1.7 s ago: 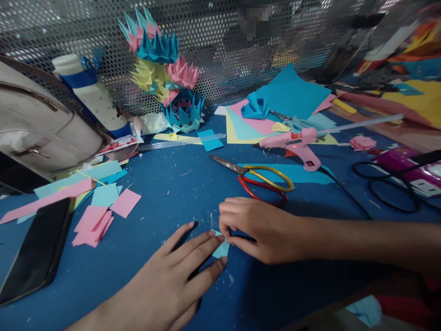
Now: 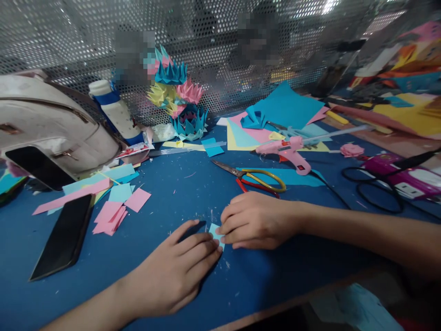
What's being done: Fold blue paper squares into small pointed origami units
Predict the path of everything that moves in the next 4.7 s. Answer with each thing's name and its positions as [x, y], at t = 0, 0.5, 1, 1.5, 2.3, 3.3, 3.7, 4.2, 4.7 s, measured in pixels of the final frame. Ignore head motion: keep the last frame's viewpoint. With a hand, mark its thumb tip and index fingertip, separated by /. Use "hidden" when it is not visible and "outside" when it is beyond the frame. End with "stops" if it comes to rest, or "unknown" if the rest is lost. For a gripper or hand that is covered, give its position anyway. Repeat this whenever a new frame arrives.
light blue paper square: [217, 235] [218, 236] [218, 237] [219, 235] [223, 246] [218, 240] [218, 239] stops
left hand: [203, 274]/[224, 253] [202, 273]/[229, 256] [200, 270]/[224, 250] [202, 267]/[224, 249] [194, 248]/[215, 243] [190, 256]/[221, 254] [202, 268]/[222, 257] [204, 262]/[220, 243] [196, 257]/[213, 238]
right hand: [234, 250]/[223, 245] [234, 249]/[227, 249] [231, 241]/[220, 237] [230, 239]/[222, 231] [236, 258]/[230, 253] [233, 252]/[231, 252] [217, 234]/[219, 221] [213, 222]/[212, 224] [215, 224]/[216, 226]

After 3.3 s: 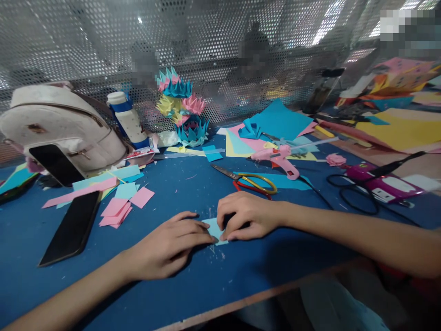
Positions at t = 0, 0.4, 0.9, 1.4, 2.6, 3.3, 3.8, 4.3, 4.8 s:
left hand: [190, 244]/[218, 242] [200, 254]/[218, 246] [202, 250]/[217, 235] [195, 246]/[211, 231] [195, 248]/[212, 230] [198, 251]/[211, 235] [201, 250]/[209, 230] [202, 251]/[211, 231] [203, 252]/[220, 230]
right hand: [228, 240]/[226, 242] [214, 227]/[216, 217] [211, 217]/[210, 220] [213, 217]/[214, 221] [212, 222]/[214, 217] [206, 219]/[209, 221] [212, 228]/[221, 226] [221, 220]/[231, 223] [225, 231]/[223, 224]

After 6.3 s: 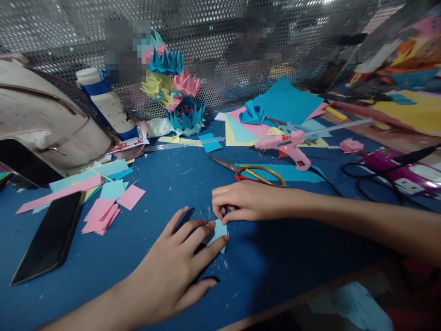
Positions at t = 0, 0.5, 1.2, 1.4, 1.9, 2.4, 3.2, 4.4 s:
left hand: [218, 278]/[230, 240] [217, 277]/[230, 240] [218, 279]/[228, 236] [218, 278]/[228, 236] [216, 277]/[226, 236] [215, 275]/[228, 235] [216, 278]/[228, 236] [210, 263]/[219, 237]
right hand: [223, 223]/[223, 221] [227, 227]/[227, 229] [225, 224]/[228, 223] [228, 224]/[234, 223] [222, 221]/[219, 224] [221, 228]/[217, 222] [223, 227]/[223, 223] [222, 233]/[223, 229]

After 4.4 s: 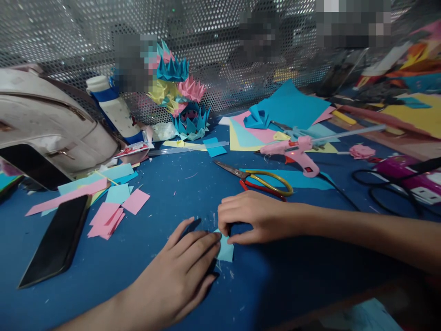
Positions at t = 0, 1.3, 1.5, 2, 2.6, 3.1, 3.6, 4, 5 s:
left hand: [216, 274]/[225, 245] [210, 262]/[218, 247] [210, 261]/[219, 245] [210, 268]/[220, 245] [212, 269]/[222, 247] [217, 244]/[205, 238] [208, 227]/[202, 233] [212, 229]/[205, 237] [208, 242]/[215, 240]
right hand: [227, 241]/[228, 237] [219, 229]/[222, 232] [219, 230]/[223, 232] [227, 224]/[224, 229] [232, 228]/[236, 233] [219, 231]/[224, 230] [221, 239]/[222, 233] [220, 237]/[226, 233] [221, 233]/[224, 230]

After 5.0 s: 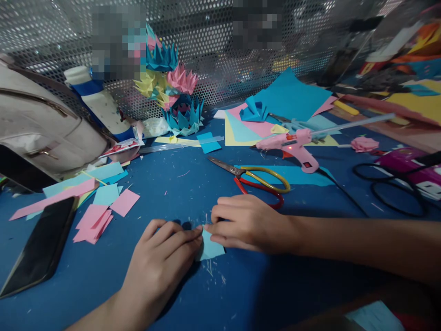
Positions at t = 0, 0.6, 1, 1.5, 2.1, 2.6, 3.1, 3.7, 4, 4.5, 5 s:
left hand: [197, 246]/[204, 244] [199, 236]/[199, 241] [199, 235]/[199, 243] [200, 248]/[207, 238] [202, 259]/[209, 241] [198, 264]/[208, 247] [197, 261]/[206, 239] [202, 269]/[207, 244] [198, 267]/[209, 248] [197, 259]/[207, 237] [202, 270]/[206, 241]
right hand: [212, 236]/[215, 232] [210, 237]/[218, 233] [212, 238]/[215, 234] [212, 239]/[206, 229] [206, 231]/[210, 231] [208, 234]/[204, 229] [210, 236]/[208, 233] stops

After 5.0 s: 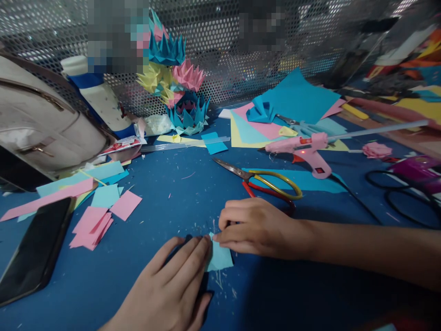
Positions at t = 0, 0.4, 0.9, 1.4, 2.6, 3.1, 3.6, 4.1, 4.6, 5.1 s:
light blue paper square: [220, 254] [221, 254] [221, 253] [218, 254] [214, 255] [213, 254] [213, 251] [213, 252] [215, 257] [212, 259]
left hand: [213, 285]/[215, 251] [215, 288]/[216, 252] [213, 286]/[217, 252] [205, 291]/[212, 262] [204, 238]/[202, 240] [204, 242]/[200, 243] [204, 228]/[200, 213] [206, 230]/[203, 214] [213, 233]/[212, 218] [215, 240]/[214, 223]
right hand: [221, 244]/[219, 242] [221, 243]/[219, 242] [219, 244]/[210, 237] [215, 240]/[216, 239] [214, 245]/[213, 239] [215, 253]/[212, 241] [216, 255]/[212, 243] [220, 254]/[217, 234] [229, 248]/[230, 238] [229, 279]/[229, 274]

